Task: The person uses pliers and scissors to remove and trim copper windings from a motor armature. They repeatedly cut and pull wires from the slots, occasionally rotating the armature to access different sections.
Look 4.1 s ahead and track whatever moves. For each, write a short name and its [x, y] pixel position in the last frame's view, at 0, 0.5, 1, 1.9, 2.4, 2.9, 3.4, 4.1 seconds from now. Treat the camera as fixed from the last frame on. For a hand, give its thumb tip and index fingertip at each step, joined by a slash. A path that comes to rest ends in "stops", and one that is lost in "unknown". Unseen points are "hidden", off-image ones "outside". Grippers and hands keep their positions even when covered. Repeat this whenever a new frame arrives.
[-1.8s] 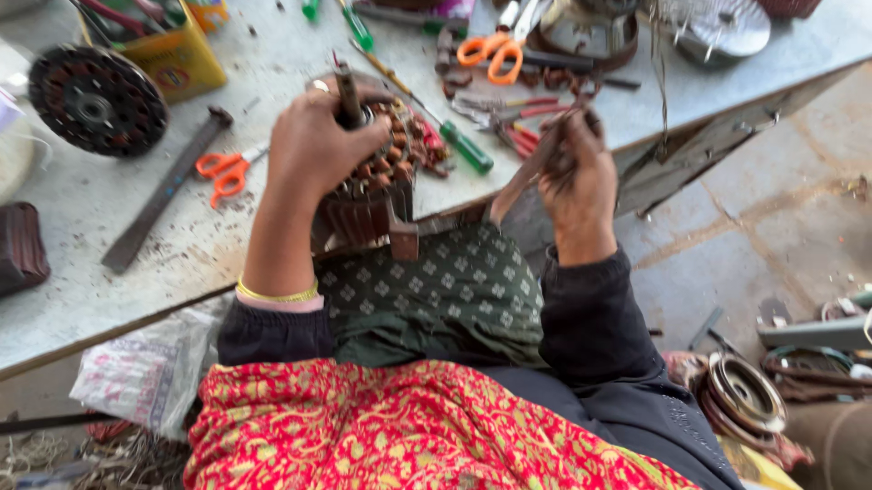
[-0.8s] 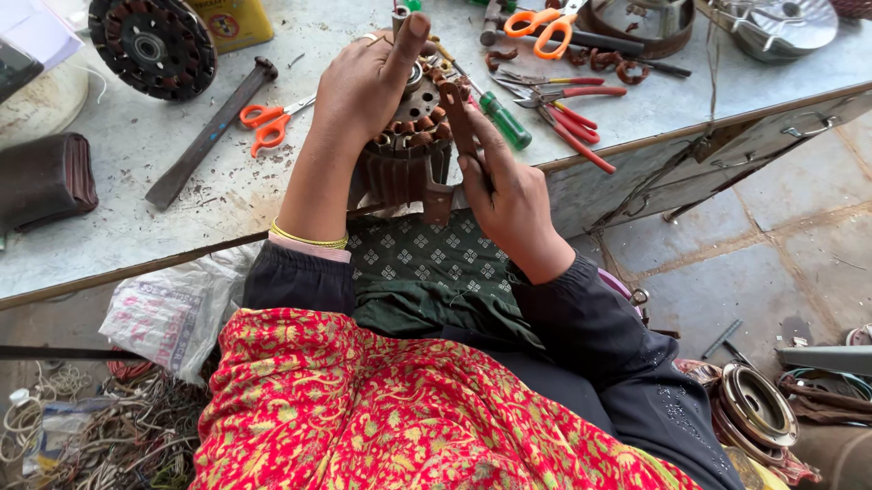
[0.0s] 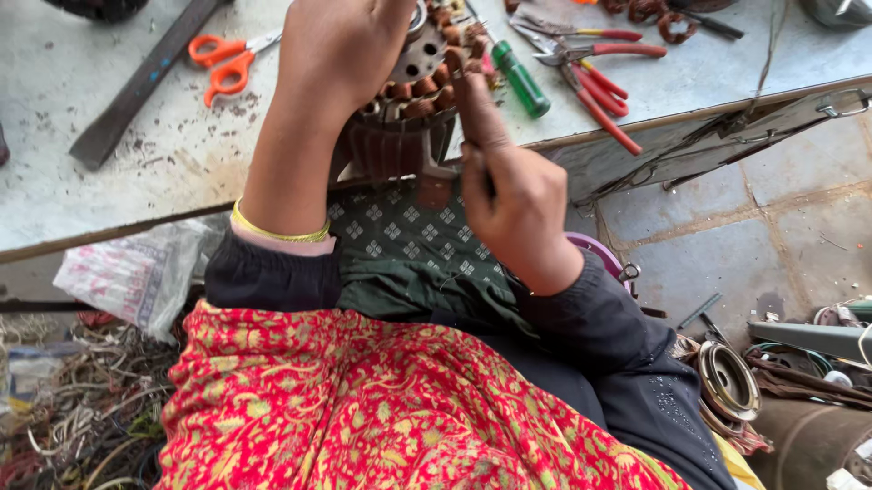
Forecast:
flat rusty metal strip: [470, 116] [476, 95] [465, 113] [474, 100] [468, 96] [476, 101] [474, 101] [456, 117]
left hand: outside/[394, 1] outside outside outside outside outside/[387, 10] outside/[382, 3] outside/[377, 33]
right hand: [479, 151]/[483, 91] [481, 135]/[505, 62] [474, 150]/[474, 89] [471, 128]/[479, 65] [478, 133]/[489, 75] [481, 135]/[489, 80] [468, 134]/[474, 79] [464, 139]/[463, 83]

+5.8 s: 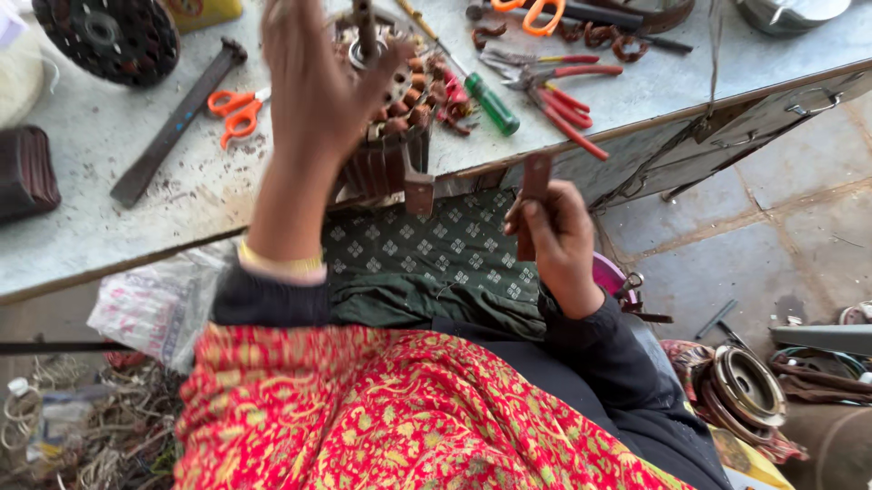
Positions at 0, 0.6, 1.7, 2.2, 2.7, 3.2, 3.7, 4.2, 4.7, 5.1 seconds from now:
flat rusty metal strip: [533, 204] [530, 219] [431, 103] [450, 135] [449, 127] [435, 104] [435, 110] [457, 142] [438, 102] [454, 114]
left hand: [407, 55]/outside [439, 113]/[424, 101] [363, 0]/[383, 42] [378, 14]/[369, 69] [375, 17]/[373, 14] [383, 11]/[363, 66] [372, 13]/[375, 23] [372, 12]/[371, 13] [391, 7]/[372, 40] [387, 8]/[377, 30]
right hand: [530, 202]/[528, 193] [536, 215]/[530, 206] [458, 150]/[465, 127] [458, 161]/[465, 149] [461, 170]/[471, 168] [447, 145]/[447, 93] [446, 157]/[436, 94] [457, 184]/[444, 119] [443, 142]/[450, 115] [445, 142]/[461, 141]

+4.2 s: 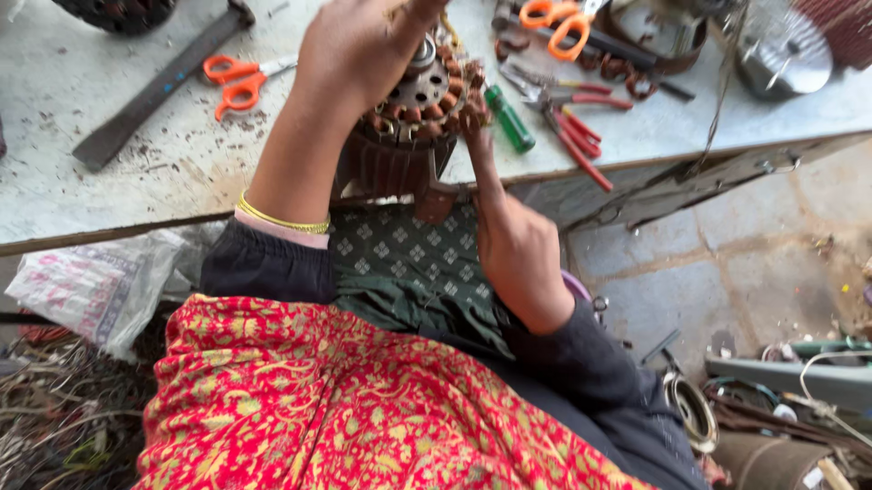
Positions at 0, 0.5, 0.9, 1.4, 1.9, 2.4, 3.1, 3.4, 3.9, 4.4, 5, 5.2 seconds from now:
flat rusty metal strip: [480, 152] [467, 108] [477, 122] [477, 124] [506, 144] [504, 81] stops
large orange-handled scissors: [571, 19] [571, 19] [571, 19] [571, 19] [571, 19] [571, 19] [575, 22] [624, 67] [568, 111] [587, 111] [580, 120] [580, 120]
small orange-handled scissors: [247, 79] [247, 79] [247, 79] [247, 79] [247, 79] [247, 79] [247, 79] [247, 79] [247, 79] [269, 69] [422, 274] [438, 298]
left hand: [436, 4]/[414, 2] [450, 3]/[407, 30] [449, 3]/[417, 21] [449, 2]/[414, 24] [445, 9]/[399, 34] outside/[389, 57] [449, 3]/[392, 67] [451, 3]/[394, 62] outside [286, 74]/[269, 59] [402, 245]/[408, 221] [435, 272]/[444, 252]
right hand: [481, 197]/[488, 130] [477, 152]/[490, 127] [476, 152]/[493, 154] [481, 161]/[501, 168] [515, 171]/[525, 168] [506, 98]/[519, 98] [559, 37]/[595, 33] [620, 78]/[626, 64] [579, 138]/[591, 116] [599, 148]/[610, 119] [464, 311]/[431, 282] [473, 328]/[440, 293]

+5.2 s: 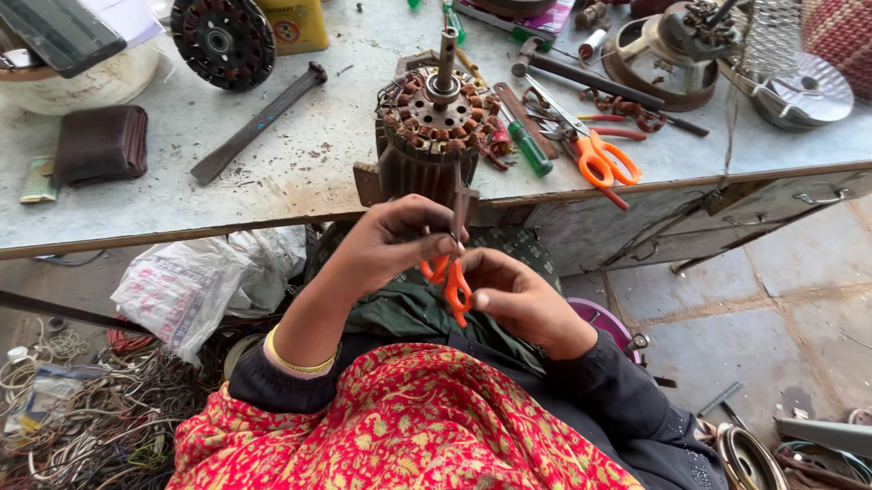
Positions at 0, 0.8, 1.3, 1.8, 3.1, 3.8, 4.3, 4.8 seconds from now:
small orange-handled scissors: [452, 264] [499, 264] [508, 207] [505, 217] [443, 216] [492, 236] [495, 218] [494, 213]
left hand: [450, 242]/[459, 228] [481, 243]/[499, 231] [448, 77]/[405, 12] [485, 69]/[445, 107] [493, 66]/[455, 112] [480, 69]/[436, 107] [483, 64]/[442, 104] [483, 60]/[449, 100]
right hand: [482, 293]/[456, 269] [520, 273]/[472, 276] [514, 222]/[488, 209] [509, 245]/[487, 221] [438, 227]/[446, 196] [481, 267]/[478, 229] [487, 254]/[480, 219] [488, 246]/[477, 218]

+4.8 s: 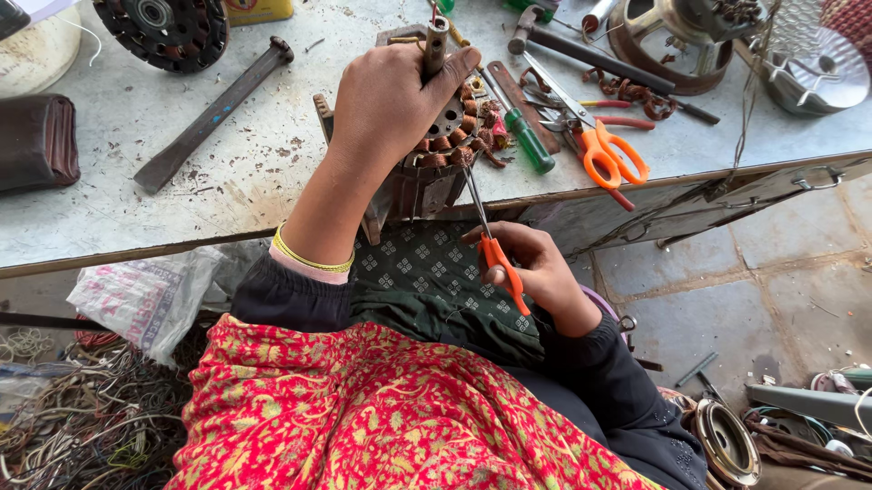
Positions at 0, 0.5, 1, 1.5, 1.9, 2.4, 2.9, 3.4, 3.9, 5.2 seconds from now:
small orange-handled scissors: [492, 245] [491, 234] [504, 225] [486, 232] [479, 232] [476, 222] [484, 211] [479, 211] [480, 211] [508, 283]
left hand: [477, 58]/[435, 102] [477, 60]/[433, 101] [473, 57]/[427, 106] [473, 58]/[425, 102] [469, 56]/[423, 103] [467, 54]/[422, 102] [463, 59]/[422, 105] [468, 57]/[421, 103] [473, 56]/[424, 100] [457, 68]/outside
right hand: [484, 279]/[469, 238] [496, 257]/[467, 236] [521, 235]/[480, 237] [481, 251]/[469, 228] [471, 259]/[462, 237] [463, 245]/[463, 240] [479, 225]/[468, 231] [476, 218]/[462, 232] [461, 227]/[461, 225] [480, 305]/[500, 279]

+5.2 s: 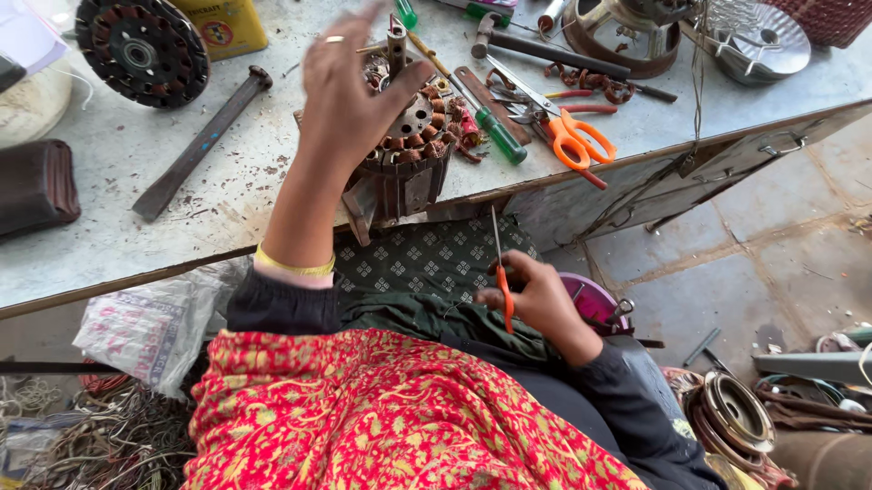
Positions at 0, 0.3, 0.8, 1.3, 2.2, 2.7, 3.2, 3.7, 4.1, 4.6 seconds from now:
motor armature with copper windings on finned housing: [395, 133] [395, 133] [400, 130] [400, 125] [401, 135] [404, 131] [408, 131] [405, 128] [400, 126] [366, 117]
small orange-handled scissors: [501, 275] [494, 294] [498, 289] [446, 242] [442, 218] [445, 238] [476, 238] [472, 253] [498, 258] [520, 269]
left hand: [430, 77]/[384, 8] [403, 139]/[379, 101] [417, 170]/[416, 158] [426, 148]/[376, 55] [427, 155]/[394, 89] [419, 169]/[393, 84] [423, 161]/[394, 88] [427, 162]/[383, 85] [418, 191]/[413, 178] [359, 186]/[357, 182]
right hand: [477, 298]/[493, 273] [472, 315]/[487, 290] [470, 309]/[489, 279] [428, 272]/[436, 250] [419, 231]/[443, 200] [431, 263]/[431, 248] [464, 251]/[461, 249] [457, 267]/[457, 253] [480, 277]/[479, 265] [509, 294]/[498, 278]

